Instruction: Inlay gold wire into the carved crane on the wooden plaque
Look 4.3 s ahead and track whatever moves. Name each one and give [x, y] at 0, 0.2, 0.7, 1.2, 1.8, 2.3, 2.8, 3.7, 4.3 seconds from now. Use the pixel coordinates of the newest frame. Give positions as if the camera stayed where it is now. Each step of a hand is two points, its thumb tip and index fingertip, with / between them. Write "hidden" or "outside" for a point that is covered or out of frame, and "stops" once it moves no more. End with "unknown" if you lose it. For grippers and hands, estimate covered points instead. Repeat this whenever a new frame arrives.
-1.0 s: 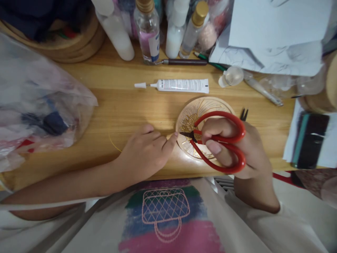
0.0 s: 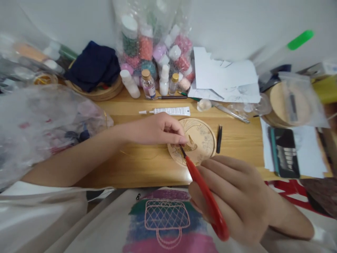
red-handled scissors: [201, 186] [208, 192] [215, 199] [237, 140] [235, 144] stops
thin gold wire: [138, 156] [141, 156] hidden hidden hidden [172, 148] [186, 174] [219, 236] [217, 219]
left hand: [184, 140]/[185, 145] [189, 141]/[187, 148] [189, 139]/[189, 146] [153, 106]/[146, 109] [171, 136]/[165, 138] [174, 150]/[167, 155] [198, 188]/[181, 188] [217, 238]/outside [208, 219]/[200, 236]
right hand: [194, 188]/[194, 196] [200, 197]/[199, 201] [207, 210]/[207, 212] [252, 146]/[240, 150] [247, 149]/[233, 145] [189, 149]/[181, 146] [193, 178]/[186, 180] [227, 242]/[224, 251] [221, 227]/[221, 228]

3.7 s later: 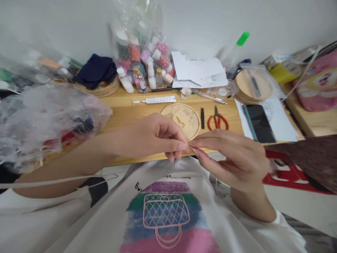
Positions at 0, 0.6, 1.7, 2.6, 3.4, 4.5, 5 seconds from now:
thin gold wire: [189, 145] [190, 144] [179, 136] [157, 106] [155, 105] [153, 103] [153, 103]
left hand: [187, 147]/[186, 157] [185, 146]/[180, 159] [179, 136]/[174, 142] [158, 106]/[156, 114] [156, 105]/[154, 111] [156, 104]/[154, 108] [155, 102]/[154, 109]
right hand: [195, 149]/[191, 150] [194, 151]/[193, 148] [202, 131]/[198, 135] [219, 171]/[222, 171] [166, 128]/[166, 120] [166, 133]/[166, 122] [166, 133]/[166, 123]

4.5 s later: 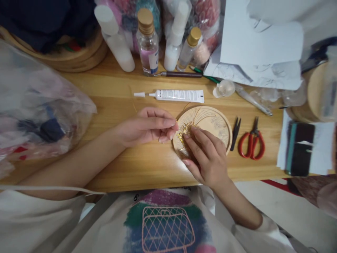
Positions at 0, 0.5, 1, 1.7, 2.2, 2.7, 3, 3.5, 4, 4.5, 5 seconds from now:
white glue tube: [179, 96] [179, 96] [179, 96] [179, 96] [179, 96] [179, 96] [179, 96] [179, 96] [179, 96] [173, 96] [187, 104]
small white glue cap: [140, 94] [140, 94] [140, 94] [140, 94] [140, 94] [140, 94] [140, 94] [140, 94] [140, 94] [138, 95] [147, 108]
left hand: [184, 127]/[177, 132] [182, 125]/[176, 131] [183, 125]/[176, 131] [183, 126]/[176, 132] [184, 126]/[176, 133] [182, 127]/[175, 133] [182, 129]/[175, 132] [183, 127]/[174, 133] [180, 129]/[174, 132] [180, 136]/[176, 139] [178, 131]/[175, 133]
right hand: [183, 160]/[184, 137] [184, 160]/[183, 139] [182, 159]/[181, 141] [180, 161]/[181, 136] [174, 162]/[179, 136] [176, 163]/[180, 136] [180, 165]/[185, 134] [173, 164]/[179, 137] [186, 157]/[191, 146] [188, 105]/[184, 106] [191, 109]/[186, 100]

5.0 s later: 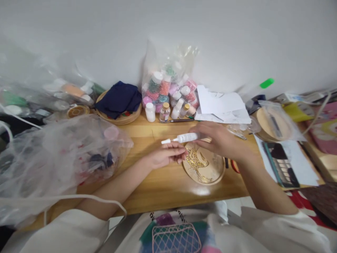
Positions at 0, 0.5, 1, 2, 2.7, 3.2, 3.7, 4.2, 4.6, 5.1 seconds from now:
white glue tube: [189, 137] [210, 166] [221, 155] [206, 158] [205, 158] [204, 158] [206, 158] stops
small white glue cap: [166, 141] [183, 160] [186, 158] [177, 149] stops
right hand: [192, 140]/[188, 135] [206, 171]/[201, 163] [221, 154]/[210, 148] [204, 155]/[202, 159] [203, 155]/[202, 159] [203, 155]/[202, 159] [205, 155]/[204, 159] stops

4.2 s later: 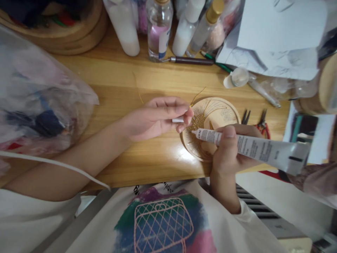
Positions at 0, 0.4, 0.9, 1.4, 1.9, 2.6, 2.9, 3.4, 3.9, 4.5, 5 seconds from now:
white glue tube: [247, 146] [249, 147] [250, 147] [252, 132] [278, 123] [325, 122] [323, 123] outside outside [278, 50] [180, 79]
small white glue cap: [178, 120] [178, 120] [177, 120] [178, 122] [200, 96] hidden hidden hidden hidden hidden hidden
black tweezers: [246, 117] [246, 117] [246, 117] [246, 117] [246, 117] [246, 117] [246, 117] [246, 117] [246, 117] [246, 117] [240, 129]
right hand: [227, 129]/[218, 135] [227, 128]/[217, 134] [229, 128]/[220, 135] [267, 117]/[246, 128] unknown

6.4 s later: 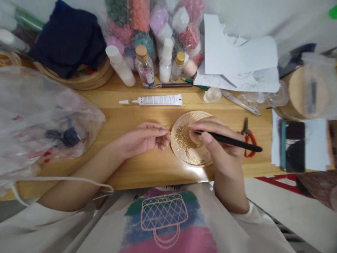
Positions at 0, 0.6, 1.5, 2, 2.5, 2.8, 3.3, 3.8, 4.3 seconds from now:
thin gold wire: [170, 131] [169, 133] [168, 129] [168, 129] [169, 129] [172, 140] [173, 143] [173, 144] [178, 152]
black tweezers: [229, 141] [200, 148] [200, 148] [199, 152] [195, 155] [204, 153] [208, 156] [208, 158] [213, 154]
left hand: [174, 135]/[169, 139] [169, 133]/[170, 137] [171, 131]/[171, 136] [174, 139]/[172, 138] [172, 136]/[170, 138] [175, 142]/[172, 149] [178, 144]/[172, 154] [178, 147]/[172, 153] [177, 163]/[173, 168]
right hand: [201, 133]/[192, 127] [179, 143]/[175, 136] [180, 144]/[174, 137] [177, 146]/[172, 139] [174, 147]/[170, 143] [180, 146]/[180, 139] [183, 150]/[178, 145] [183, 151]/[176, 147] [188, 145]/[184, 140]

